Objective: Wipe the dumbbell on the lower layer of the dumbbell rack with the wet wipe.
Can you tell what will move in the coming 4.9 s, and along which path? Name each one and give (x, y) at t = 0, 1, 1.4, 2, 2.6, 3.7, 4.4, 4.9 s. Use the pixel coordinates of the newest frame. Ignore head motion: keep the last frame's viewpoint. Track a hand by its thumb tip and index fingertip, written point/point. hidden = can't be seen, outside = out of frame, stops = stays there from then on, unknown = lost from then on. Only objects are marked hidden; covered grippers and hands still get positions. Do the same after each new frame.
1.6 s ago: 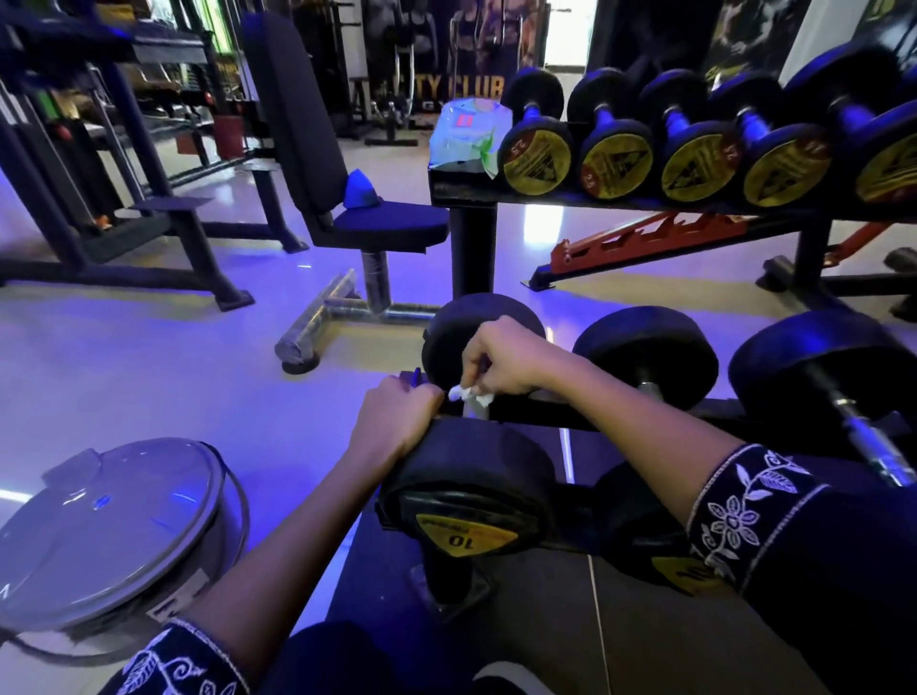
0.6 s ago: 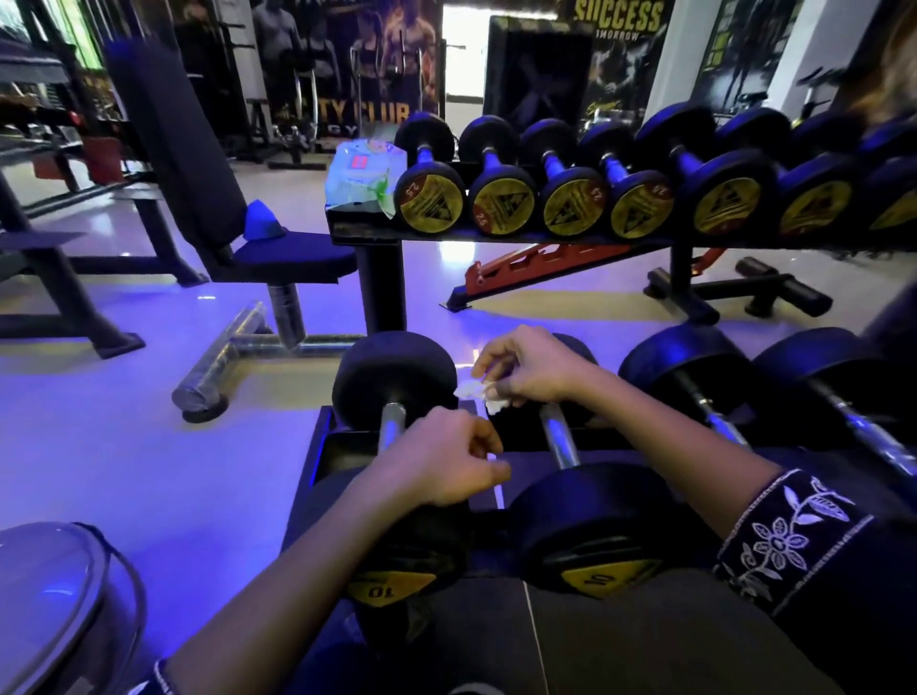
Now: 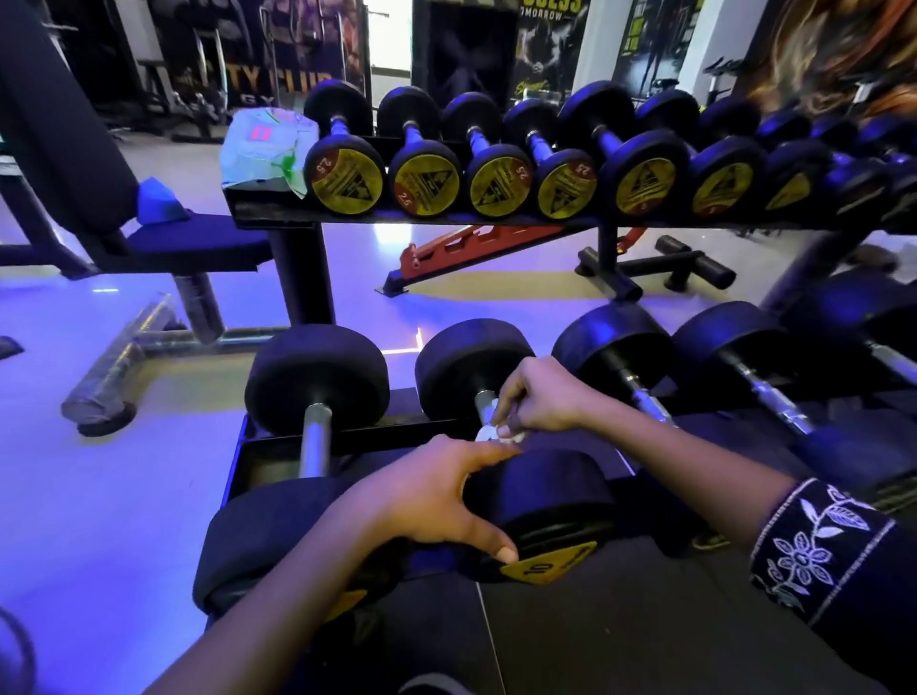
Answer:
small white wet wipe: (496, 433) (493, 434) (497, 436) (497, 432) (468, 400) (498, 453) (487, 412) (482, 406)
left hand: (518, 554)/(525, 444) (499, 541)/(529, 461) (500, 537)/(532, 468) (508, 532)/(522, 465) (524, 532)/(523, 472) (545, 514)/(517, 452) (524, 430)/(515, 475) (496, 451)/(505, 475)
right hand: (503, 435)/(493, 422) (500, 430)/(496, 424) (505, 445)/(502, 435) (499, 427)/(497, 421) (480, 395)/(473, 393) (503, 446)/(505, 439) (487, 410)/(491, 403) (479, 401)/(487, 396)

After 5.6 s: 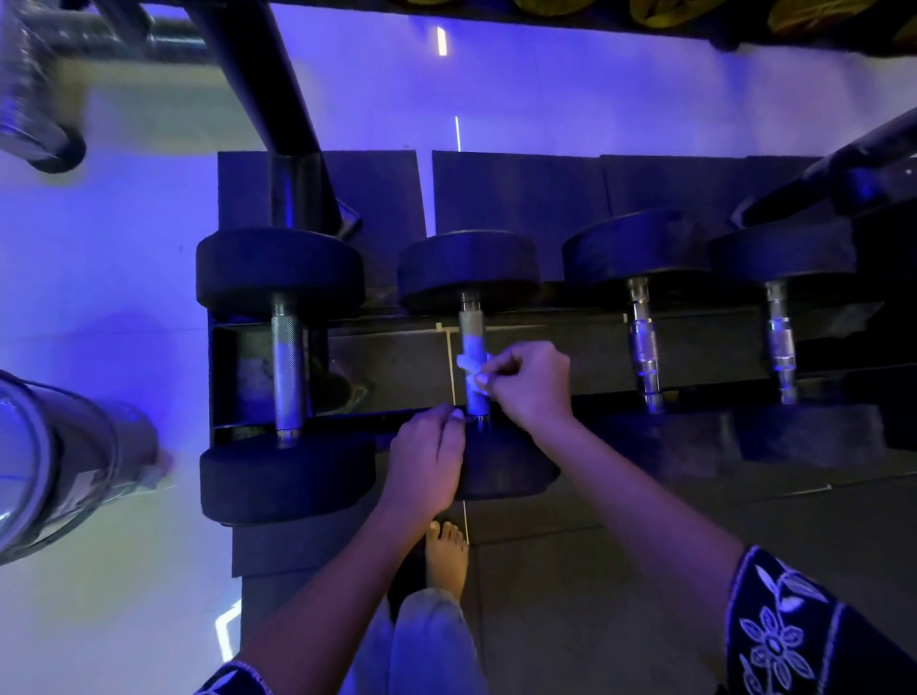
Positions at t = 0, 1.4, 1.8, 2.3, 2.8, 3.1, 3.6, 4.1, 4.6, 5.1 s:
small white wet wipe: (471, 371) (492, 358) (495, 362) (446, 345) (448, 306) (446, 336) (449, 307) (463, 349) (474, 375) (483, 406)
left hand: (454, 411)/(471, 430) (446, 411)/(469, 426) (446, 410)/(471, 425) (447, 414)/(464, 434) (447, 420)/(465, 441) (438, 419)/(460, 446) (434, 419)/(454, 446) (438, 419)/(462, 447) (435, 416)/(465, 427) (438, 416)/(465, 423)
right hand: (478, 378)/(481, 372) (502, 363)/(494, 344) (500, 364)/(496, 341) (472, 356)/(455, 344) (453, 344)/(448, 348) (450, 370)/(443, 370) (454, 336)/(443, 338) (465, 390)/(453, 392) (488, 368)/(476, 352) (495, 400)/(487, 387)

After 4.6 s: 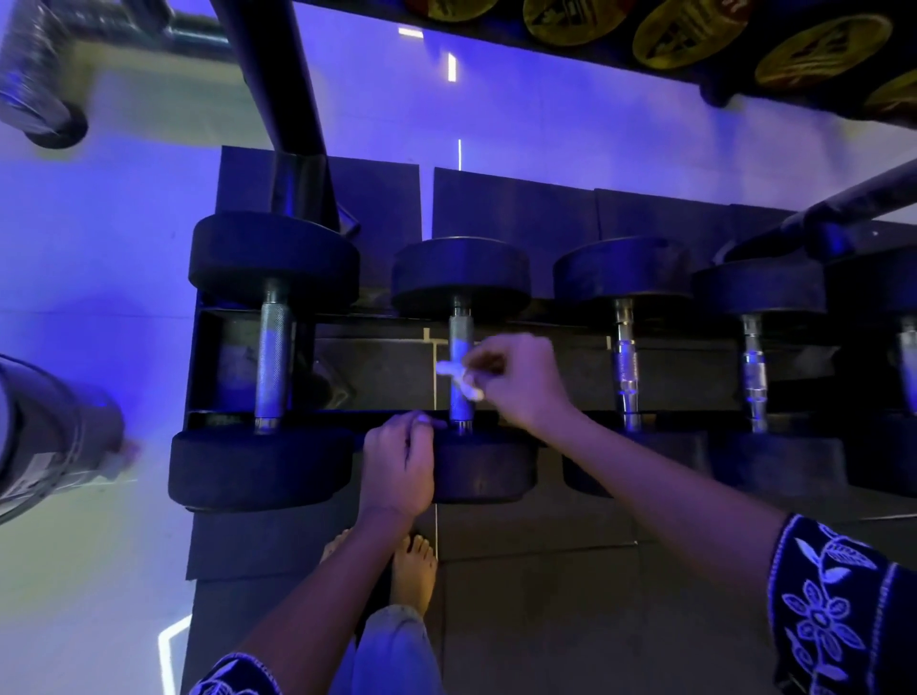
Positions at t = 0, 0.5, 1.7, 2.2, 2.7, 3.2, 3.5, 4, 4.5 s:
small white wet wipe: (460, 378) (467, 409) (478, 365) (477, 369) (477, 360) (461, 386) (476, 353) (474, 352) (463, 371)
right hand: (474, 372)/(464, 355) (479, 404)/(472, 392) (486, 375)/(479, 349) (483, 373)/(477, 360) (480, 374)/(473, 348) (483, 404)/(457, 387) (489, 358)/(479, 336) (488, 361)/(474, 346) (490, 384)/(466, 369)

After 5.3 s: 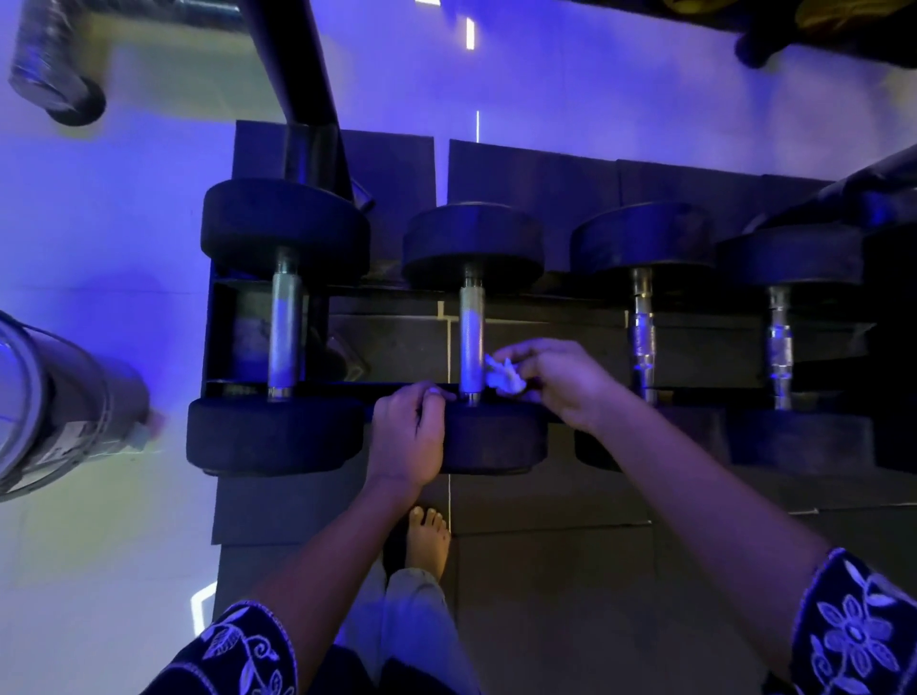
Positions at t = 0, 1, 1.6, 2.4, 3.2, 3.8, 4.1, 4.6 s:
small white wet wipe: (503, 375) (664, 326) (658, 311) (649, 336) (649, 325) (638, 299) (644, 316) (646, 299)
left hand: (431, 388)/(457, 401) (587, 402)/(542, 386) (661, 385)/(647, 409) (654, 392)/(646, 419) stops
right hand: (517, 382)/(495, 362) (656, 334)/(659, 312) (658, 311)/(654, 295) (656, 348)/(652, 334) (648, 329)/(651, 323) (646, 295)/(648, 293) (664, 324)/(645, 302) (661, 306)/(653, 299)

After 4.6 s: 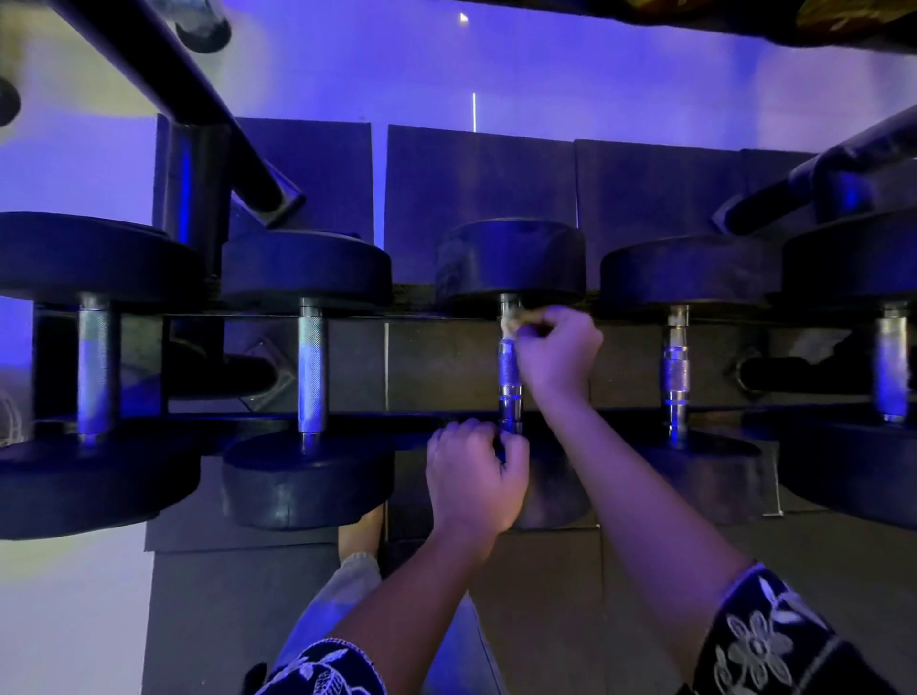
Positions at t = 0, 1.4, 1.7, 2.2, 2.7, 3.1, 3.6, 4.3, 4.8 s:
small white wet wipe: (512, 325) (519, 365) (520, 352) (516, 371) (517, 378) (520, 388) (512, 358) (503, 346) (519, 379)
right hand: (525, 334)/(520, 325) (520, 363)/(526, 361) (521, 344)/(525, 340) (520, 364)/(523, 359) (525, 372)/(525, 368) (524, 379)/(528, 378) (516, 348)/(517, 346) (503, 351)/(498, 347) (511, 363)/(527, 371)

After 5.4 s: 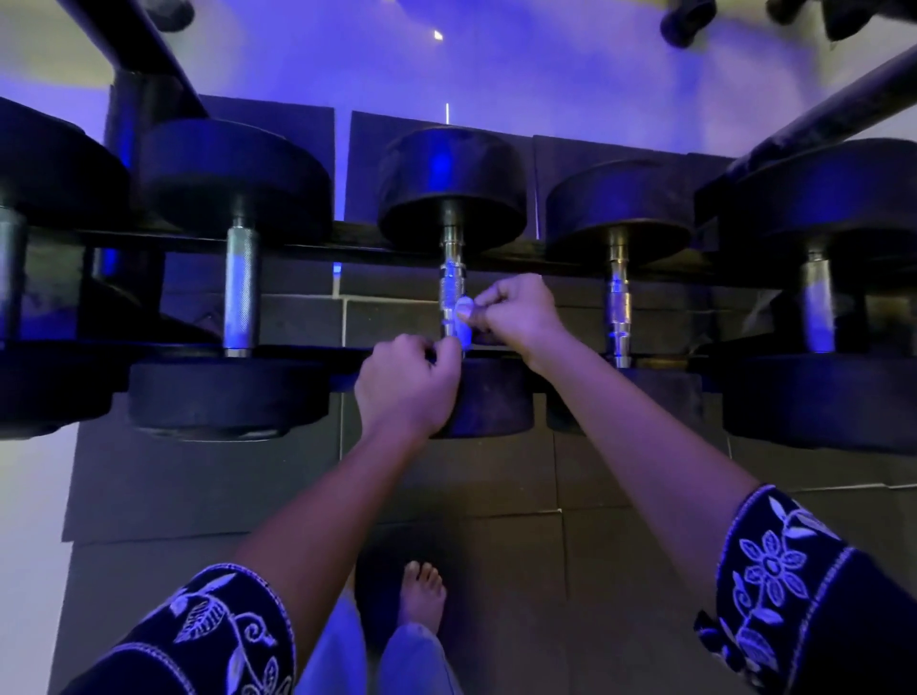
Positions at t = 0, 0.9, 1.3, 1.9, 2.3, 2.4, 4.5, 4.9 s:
small white wet wipe: (463, 321) (467, 330) (466, 322) (467, 279) (467, 269) (467, 284) (465, 250) (451, 272)
left hand: (446, 333)/(439, 377) (444, 339)/(431, 381) (445, 334)/(431, 379) (442, 338)/(425, 379) (443, 340)/(426, 381) (444, 335)/(427, 377) (469, 405)/(460, 373) (462, 425)/(477, 334)
right hand: (460, 318)/(475, 316) (482, 329)/(462, 317) (480, 309)/(464, 310) (476, 282)/(461, 264) (484, 272)/(464, 259) (480, 286)/(450, 280) (472, 272)/(461, 268) (462, 275)/(463, 268)

